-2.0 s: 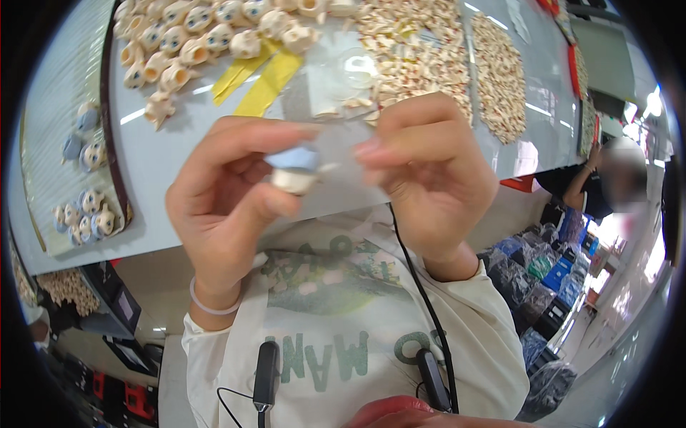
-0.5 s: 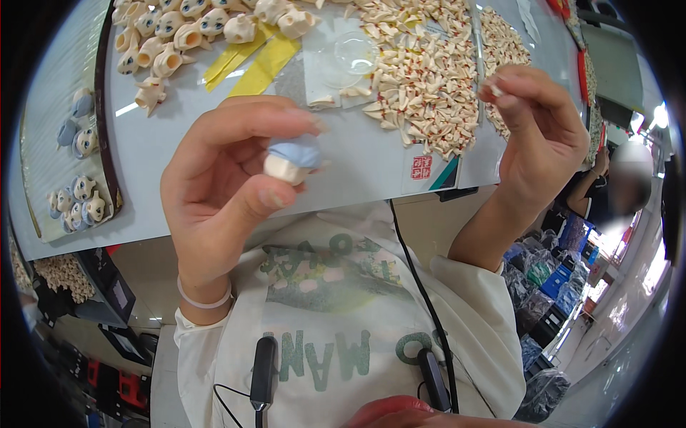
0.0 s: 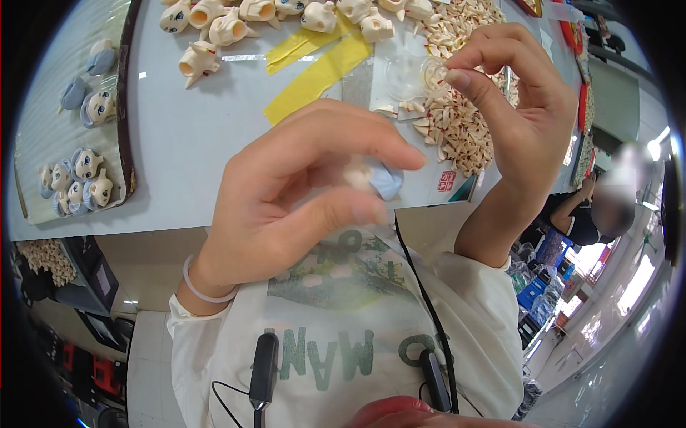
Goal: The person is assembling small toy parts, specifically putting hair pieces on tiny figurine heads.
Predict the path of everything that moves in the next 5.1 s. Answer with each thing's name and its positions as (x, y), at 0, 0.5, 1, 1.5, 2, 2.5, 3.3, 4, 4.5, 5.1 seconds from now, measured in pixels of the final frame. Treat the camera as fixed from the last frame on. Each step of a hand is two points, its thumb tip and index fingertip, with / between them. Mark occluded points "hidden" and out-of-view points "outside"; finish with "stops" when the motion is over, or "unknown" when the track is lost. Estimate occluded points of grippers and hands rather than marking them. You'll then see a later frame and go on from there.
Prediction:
blue-haired figurine head: (375, 179) (369, 173) (372, 173) (375, 194) (375, 155) hidden hidden hidden hidden hidden
blue-haired figurine head: (102, 57) (102, 57) (102, 57) (102, 57) (102, 57) (102, 57) (58, 103) (80, 121) (46, 183) (464, 196)
small cream pointed ear piece: (442, 74) (454, 76) (427, 198) (394, 195) (390, 155) hidden hidden hidden hidden hidden
left hand: (385, 212)/(389, 156) (388, 243)/(379, 134) (395, 253)/(372, 128) (384, 233)/(381, 159) (374, 184)/(374, 117) unknown
right hand: (454, 78)/(459, 63) (463, 88)/(476, 70) (416, 216)/(450, 177) (378, 196)/(416, 186) (407, 151)/(425, 142) (381, 204)/(369, 202) (387, 202)/(374, 196) (530, 129)/(536, 118) (541, 126)/(544, 122) (548, 178)/(547, 159)

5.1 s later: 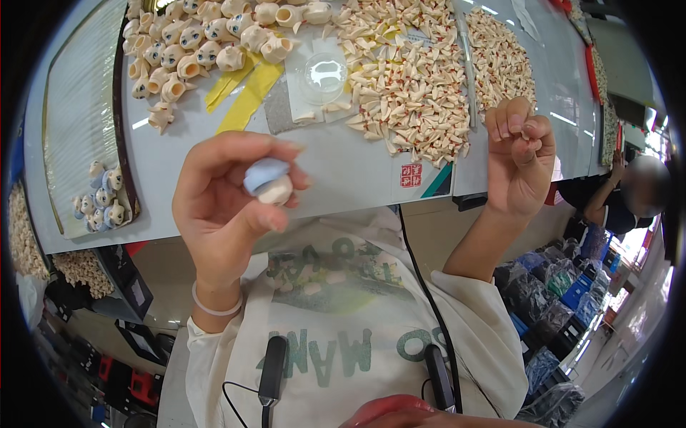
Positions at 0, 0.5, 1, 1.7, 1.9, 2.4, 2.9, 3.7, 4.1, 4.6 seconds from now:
blue-haired figurine head: (269, 181) (268, 172) (251, 153) (267, 167) (276, 172) (271, 176) (285, 185) (310, 204) (299, 184) (279, 173)
small cream pointed ear piece: (526, 136) (438, 97) (339, 63) (385, 138) (426, 146) (406, 182) (330, 211) (329, 205) (319, 191) hidden
left hand: (276, 233)/(256, 152) (267, 217)/(268, 130) (231, 173)/(266, 111) (291, 216)/(275, 140) (289, 215)/(279, 148) (283, 220)/(275, 136) (303, 238)/(294, 156) (331, 233)/(310, 173) (325, 225)/(299, 153) (314, 233)/(281, 139)
right hand: (531, 150)/(526, 127) (440, 105)/(449, 81) (355, 61)/(352, 42) (398, 149)/(416, 118) (435, 146)/(434, 122) (402, 186)/(412, 159) (325, 230)/(354, 197) (321, 197)/(338, 197) (409, 137)/(419, 115) (440, 97)/(434, 79)

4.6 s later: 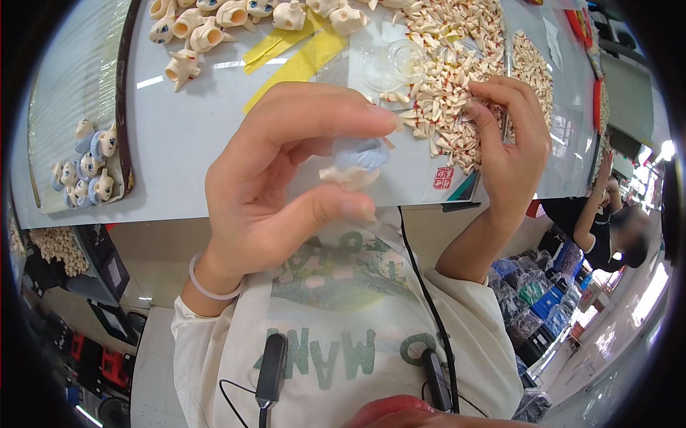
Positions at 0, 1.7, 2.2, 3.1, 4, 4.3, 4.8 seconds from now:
small cream pointed ear piece: hidden hidden (493, 88) (497, 101) (495, 90) (525, 112) (523, 107)
left hand: (384, 234)/(361, 121) (372, 222)/(358, 122) (372, 219)/(362, 118) (380, 210)/(360, 109) stops
right hand: (480, 107)/(480, 90) (506, 102)/(517, 94) (498, 101)/(509, 85) (496, 105)/(513, 97) (496, 107)/(511, 99) (532, 113)/(556, 101) (531, 111)/(559, 91)

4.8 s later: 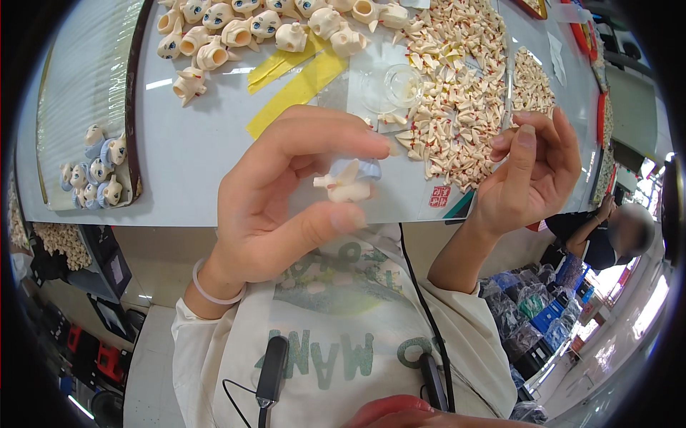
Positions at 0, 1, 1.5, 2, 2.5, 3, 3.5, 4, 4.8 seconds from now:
blue-haired figurine head: (350, 180) (350, 164) (360, 170) (363, 188) (350, 188) (336, 192) (352, 205) (275, 192) hidden
small cream pointed ear piece: (349, 172) (342, 155) hidden hidden hidden hidden hidden hidden hidden
small cream pointed ear piece: (521, 127) (502, 122) (502, 108) (425, 78) (429, 100) (371, 203) (376, 209) hidden hidden
left hand: (370, 229)/(358, 138) (360, 200)/(365, 135) (355, 206)/(375, 148) (365, 228)/(380, 175) (352, 251)/(360, 154) (339, 271)/(336, 154) (355, 261)/(353, 171) (324, 210)/(331, 180) unknown
right hand: (529, 132)/(558, 112) (506, 124)/(518, 120) (505, 105)/(513, 94) (441, 83)/(447, 70) (439, 111)/(452, 93) (361, 214)/(394, 188) (354, 223)/(391, 204) (387, 225)/(397, 213) (363, 217)/(361, 212)

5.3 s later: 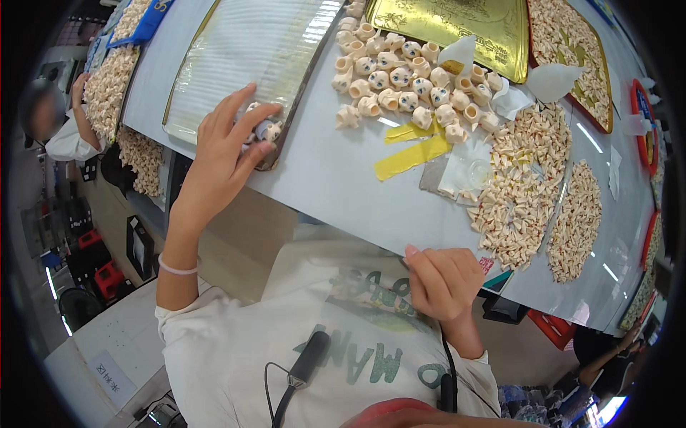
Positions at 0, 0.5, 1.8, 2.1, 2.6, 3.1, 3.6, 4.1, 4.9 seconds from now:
blue-haired figurine head: hidden (256, 106) (437, 212) (435, 216) (438, 222) (434, 223) (434, 223) (436, 223) (424, 201)
small cream pointed ear piece: hidden hidden hidden (587, 237) (577, 244) (570, 253) (562, 265) (553, 257) (508, 194)
left hand: (268, 146)/(272, 109) (249, 118)/(249, 95) (434, 228)/(448, 196) (433, 237)/(447, 206) (438, 241)/(444, 208) (437, 246)/(442, 211) (435, 249)/(442, 211) (438, 249)/(444, 209) (407, 195)/(438, 183)
right hand: (422, 261)/(417, 252) (438, 266)/(436, 258) (581, 228)/(585, 228) (587, 244)/(594, 245) (576, 254)/(581, 233) (570, 266)/(579, 247) (566, 281)/(572, 263) (562, 272)/(558, 253) (511, 198)/(523, 186)

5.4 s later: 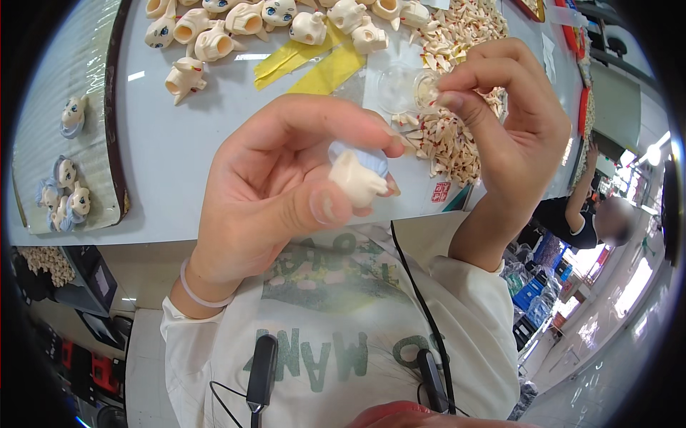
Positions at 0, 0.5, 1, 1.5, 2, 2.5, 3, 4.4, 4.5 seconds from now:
blue-haired figurine head: (358, 174) (366, 178) (372, 197) (373, 178) (377, 180) (387, 188) (390, 199) (378, 173) (377, 174)
small cream pointed ear piece: (434, 95) (452, 103) (472, 188) (456, 202) (442, 204) (408, 206) (406, 207) (359, 168) (358, 169)
left hand: (345, 205)/(359, 114) (396, 256)/(374, 137) (398, 257)/(371, 157) (378, 237)/(367, 133) (368, 257)/(361, 130) (385, 267)/(375, 142) (382, 242)/(383, 163) (404, 219)/(391, 142) (403, 219)/(390, 143)
right hand: (441, 92)/(449, 80) (453, 111)/(470, 97) (469, 197)/(490, 173) (455, 214)/(476, 184) (437, 217)/(462, 186) (405, 227)/(432, 187) (396, 197)/(428, 212) (498, 119)/(506, 107) (501, 118)/(508, 107)

